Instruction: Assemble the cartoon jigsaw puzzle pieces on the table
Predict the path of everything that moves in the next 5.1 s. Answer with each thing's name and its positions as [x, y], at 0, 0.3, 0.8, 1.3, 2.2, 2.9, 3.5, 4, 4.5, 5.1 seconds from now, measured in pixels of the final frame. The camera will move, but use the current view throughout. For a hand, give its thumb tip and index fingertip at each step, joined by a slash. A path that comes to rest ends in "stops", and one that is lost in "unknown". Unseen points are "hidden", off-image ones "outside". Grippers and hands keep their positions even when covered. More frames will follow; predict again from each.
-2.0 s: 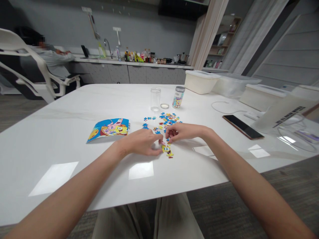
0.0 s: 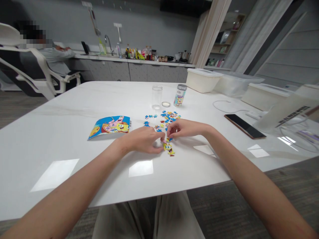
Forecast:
blue and yellow puzzle piece: [169, 139] [169, 136] [170, 138] [170, 134] [173, 134] [176, 136] stops
left hand: [162, 148]/[162, 143] [161, 148]/[163, 143] [162, 148]/[162, 143] [161, 148]/[162, 143] [161, 148]/[156, 146] [161, 149]/[155, 148] [141, 123]/[135, 127] [141, 132]/[140, 132] [142, 127]/[141, 130] [141, 126]/[140, 129]
right hand: [171, 138]/[168, 139] [172, 136]/[168, 138] [172, 138]/[169, 138] [172, 134]/[168, 136] [176, 136]/[174, 134] [178, 136]/[178, 135] [193, 120]/[190, 120] [176, 123]/[172, 122] [179, 124]/[176, 122] [174, 118]/[173, 119]

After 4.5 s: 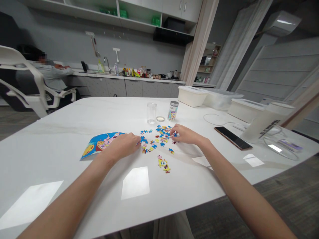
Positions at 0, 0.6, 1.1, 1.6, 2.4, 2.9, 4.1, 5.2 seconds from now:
red and pink puzzle piece: hidden [169, 129] [170, 129] [163, 156] stops
left hand: [138, 143]/[137, 146] [137, 143]/[136, 145] [139, 143]/[137, 145] [156, 165]/[161, 162] [155, 168]/[163, 166] [155, 168]/[163, 166] [157, 170]/[162, 165] [162, 165]/[160, 157]
right hand: [173, 138]/[171, 137] [169, 133]/[168, 133] [169, 132]/[169, 131] [165, 154]/[163, 155] [164, 157]/[163, 157] [165, 156]/[165, 157] [164, 154]/[166, 153] [172, 156]/[172, 154]

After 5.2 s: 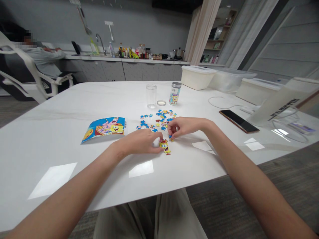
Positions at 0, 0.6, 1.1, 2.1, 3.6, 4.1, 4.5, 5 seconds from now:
left hand: [162, 148]/[161, 141] [162, 149]/[160, 142] [163, 149]/[160, 142] [152, 132]/[148, 126] [146, 127]/[144, 118] [150, 128]/[147, 120] [150, 129]/[148, 123] [150, 127]/[150, 119]
right hand: [172, 140]/[172, 138] [172, 143]/[171, 139] [169, 143]/[170, 139] [171, 112]/[172, 119] [164, 121]/[164, 116] [166, 127]/[166, 120] [166, 126]/[165, 120] [166, 125]/[165, 117]

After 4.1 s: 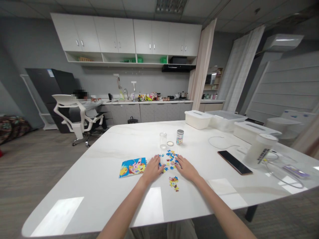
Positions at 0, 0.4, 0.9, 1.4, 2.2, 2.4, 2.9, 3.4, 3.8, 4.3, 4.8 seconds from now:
left hand: [164, 166]/[161, 158] [163, 167]/[162, 160] [163, 165]/[163, 158] [165, 163]/[164, 155] [167, 164]/[169, 159] stops
right hand: [175, 165]/[175, 158] [175, 164]/[174, 158] [175, 163]/[175, 156] [167, 156]/[168, 150] [167, 159]/[165, 154] [166, 155]/[165, 149] [170, 160]/[167, 156] [169, 159]/[167, 156] [169, 159]/[165, 157] stops

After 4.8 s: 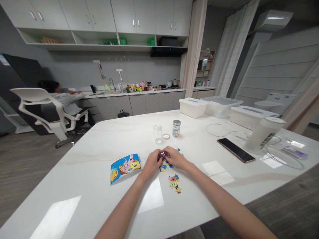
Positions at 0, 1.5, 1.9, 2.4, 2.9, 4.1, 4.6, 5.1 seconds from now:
left hand: [161, 158]/[164, 155] [161, 157]/[163, 155] [161, 157]/[163, 156] [160, 157]/[162, 155] [154, 154]/[155, 153] [153, 158]/[153, 160] [155, 155]/[156, 155] [168, 161]/[166, 162]
right hand: [166, 156]/[162, 154] [166, 157]/[161, 154] [166, 156]/[161, 154] [166, 156]/[161, 153] [170, 151]/[168, 152] [174, 154]/[172, 152] [173, 152]/[171, 151] [172, 151]/[171, 152]

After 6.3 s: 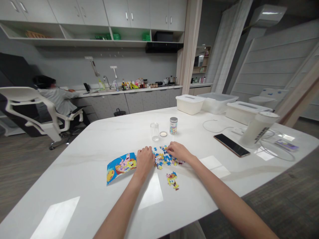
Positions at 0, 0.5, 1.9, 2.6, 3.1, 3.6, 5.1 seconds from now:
pile of loose puzzle pieces: [164, 157] [163, 157] [159, 158] [158, 159] [158, 159] [158, 158] [165, 157]
left hand: [151, 153]/[152, 153] [147, 157]/[146, 159] [152, 158]/[153, 158] [149, 157]/[148, 154] [150, 160]/[149, 160] [153, 161]/[153, 160] [159, 162]/[160, 162]
right hand: [168, 151]/[168, 153] [169, 152]/[168, 153] [164, 153]/[159, 155] [161, 157]/[157, 156] [162, 157]/[159, 157] [162, 157]/[159, 159] [166, 153]/[166, 152]

